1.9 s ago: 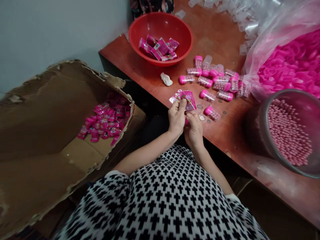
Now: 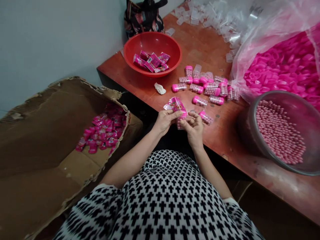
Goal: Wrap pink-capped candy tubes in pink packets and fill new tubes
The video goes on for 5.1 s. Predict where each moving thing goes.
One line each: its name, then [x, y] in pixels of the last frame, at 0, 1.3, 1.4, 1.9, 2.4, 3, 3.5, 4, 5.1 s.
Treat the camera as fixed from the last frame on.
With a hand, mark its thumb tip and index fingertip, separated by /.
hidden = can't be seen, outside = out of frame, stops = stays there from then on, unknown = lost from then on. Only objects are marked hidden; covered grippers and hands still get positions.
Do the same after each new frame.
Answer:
pink-capped candy tube: [182, 120] [194, 107] [193, 107] [190, 123] [187, 122] [186, 119] [186, 118] [183, 116] hidden
pink printed wrapper sleeve: [179, 107] [182, 120] [181, 121] [177, 114] [179, 112] [184, 107] [184, 105] [181, 105] hidden
left hand: [184, 112]/[181, 115] [182, 121]/[180, 126] [181, 119]/[180, 124] [173, 111]/[174, 113] [179, 109]/[179, 112] [187, 112]/[185, 114] [189, 113]/[186, 116] [186, 112]/[184, 115] [172, 106]/[174, 104]
right hand: [181, 121]/[189, 115] [186, 111]/[193, 111] [184, 111]/[191, 111] [190, 125]/[188, 129] [186, 124]/[185, 129] [185, 122]/[185, 126] [184, 119]/[184, 124] [189, 122]/[189, 121] [183, 112]/[183, 116]

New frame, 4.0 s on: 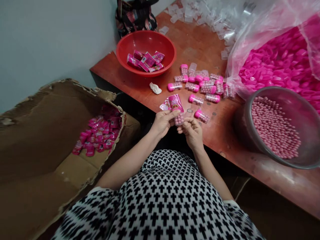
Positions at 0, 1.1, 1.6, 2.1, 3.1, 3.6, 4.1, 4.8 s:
pink-capped candy tube: [202, 116] [202, 116] [202, 116] [201, 115] [182, 119] stops
pink printed wrapper sleeve: hidden hidden [173, 116] [171, 120] [173, 107] [176, 108] [180, 104] [181, 106]
left hand: [181, 112]/[180, 115] [168, 106]/[169, 104] [174, 114]/[173, 112] [175, 116]/[171, 119] [173, 105]/[173, 107] [178, 105]/[177, 110] [184, 108]/[181, 113] [186, 111]/[183, 117]
right hand: [184, 121]/[185, 120] [178, 112]/[179, 116] [176, 113]/[179, 106] [203, 116]/[205, 114] [181, 123]/[185, 123] [180, 121]/[183, 121] stops

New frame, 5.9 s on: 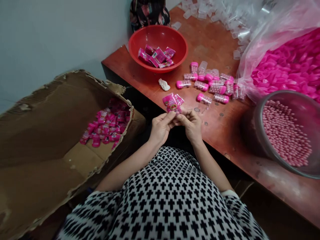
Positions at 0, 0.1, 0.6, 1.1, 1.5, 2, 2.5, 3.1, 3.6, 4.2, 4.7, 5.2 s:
pink-capped candy tube: [171, 106] [140, 97] hidden hidden hidden hidden hidden hidden hidden hidden hidden hidden
pink printed wrapper sleeve: [171, 104] [140, 97] hidden hidden hidden hidden hidden hidden hidden hidden hidden hidden
pink-capped candy tube: [204, 99] [204, 99] [204, 99] [204, 99] [204, 99] [204, 99] [204, 99] [203, 99] [186, 119] [187, 115] [188, 113] [182, 110]
pink printed wrapper sleeve: hidden hidden hidden hidden hidden [176, 102] [183, 116] [175, 114] [177, 106] [185, 102] [186, 102] [182, 108]
left hand: [171, 111]/[173, 113] [144, 105]/[154, 106] [176, 102]/[177, 100] [168, 86]/[165, 80] [172, 92]/[170, 82] [175, 101]/[177, 97] [182, 114]/[183, 112] [176, 109]/[174, 112] [175, 103]/[175, 105] [189, 107]/[186, 106] [192, 110]/[189, 113] [187, 114]/[186, 116]
right hand: [179, 114]/[183, 114] [180, 114]/[182, 113] [185, 112]/[186, 114] [186, 113]/[187, 116] [186, 113]/[187, 116] [181, 102]/[186, 100] [183, 112]/[184, 104] [203, 101]/[205, 100] [184, 122]/[184, 125] [185, 121]/[185, 121] [186, 117]/[187, 120] [185, 119]/[189, 117]

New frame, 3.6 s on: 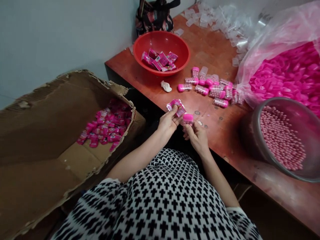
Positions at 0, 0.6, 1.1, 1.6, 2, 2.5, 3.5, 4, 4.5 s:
pink-capped candy tube: [188, 121] [188, 117] [189, 116] [184, 112] [117, 104] hidden hidden hidden hidden
pink printed wrapper sleeve: [179, 109] [187, 105] [188, 105] [184, 110] [117, 104] hidden hidden hidden hidden
pink-capped candy tube: [221, 103] [221, 103] [221, 103] [221, 103] [221, 103] [221, 103] [224, 102] [192, 122] [191, 121]
pink printed wrapper sleeve: hidden hidden hidden hidden hidden [178, 106] [181, 114] [179, 112] [180, 109]
left hand: [177, 105]/[177, 108] [191, 110]/[188, 109] [194, 113]/[190, 116] [190, 116]/[187, 119] [148, 102]/[152, 99] [176, 108]/[178, 106] [185, 110]/[180, 114] [179, 106]/[178, 108] [180, 105]/[179, 108]
right hand: [186, 125]/[185, 127] [187, 123]/[186, 124] [188, 120]/[188, 123] [187, 122]/[190, 119] [187, 118]/[187, 120] [186, 112]/[188, 111] [218, 99]/[228, 98] [191, 126]/[195, 118] [187, 124]/[192, 119]

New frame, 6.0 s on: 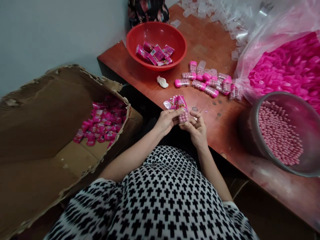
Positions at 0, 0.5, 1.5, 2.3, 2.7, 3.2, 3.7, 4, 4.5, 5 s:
pink-capped candy tube: [183, 115] [116, 95] hidden hidden hidden hidden hidden hidden hidden hidden
pink printed wrapper sleeve: [181, 105] [118, 95] hidden hidden hidden hidden hidden hidden hidden hidden
pink-capped candy tube: [182, 83] [182, 83] [182, 83] [181, 99] [180, 109] [181, 110] [181, 108] [181, 109] [180, 112] [180, 114]
pink printed wrapper sleeve: hidden hidden [175, 110] [162, 100] [170, 100] [176, 95] [176, 95] [181, 96] [178, 98] [179, 99]
left hand: [186, 112]/[185, 115] [134, 96]/[144, 94] [176, 108]/[175, 111] [162, 97]/[162, 100] [172, 97]/[171, 99] [182, 101]/[179, 100] [183, 102]/[180, 108] [184, 107]/[182, 112] [182, 107]/[181, 111] [182, 110]/[181, 116]
right hand: [185, 121]/[191, 114] [187, 114]/[189, 113] [176, 108]/[176, 99] unknown

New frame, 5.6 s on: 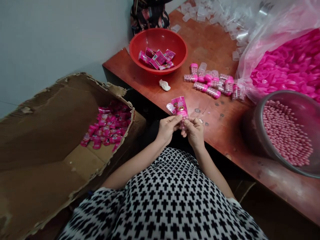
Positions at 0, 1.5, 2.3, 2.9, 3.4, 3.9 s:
pink printed wrapper sleeve: [180, 106] [184, 106] [182, 108] [181, 110] [187, 104] [181, 106]
left hand: [184, 116]/[184, 122] [180, 117]/[182, 116] [178, 118]/[181, 120] [176, 118]/[179, 120] [174, 123]/[176, 124] [181, 112]/[182, 119]

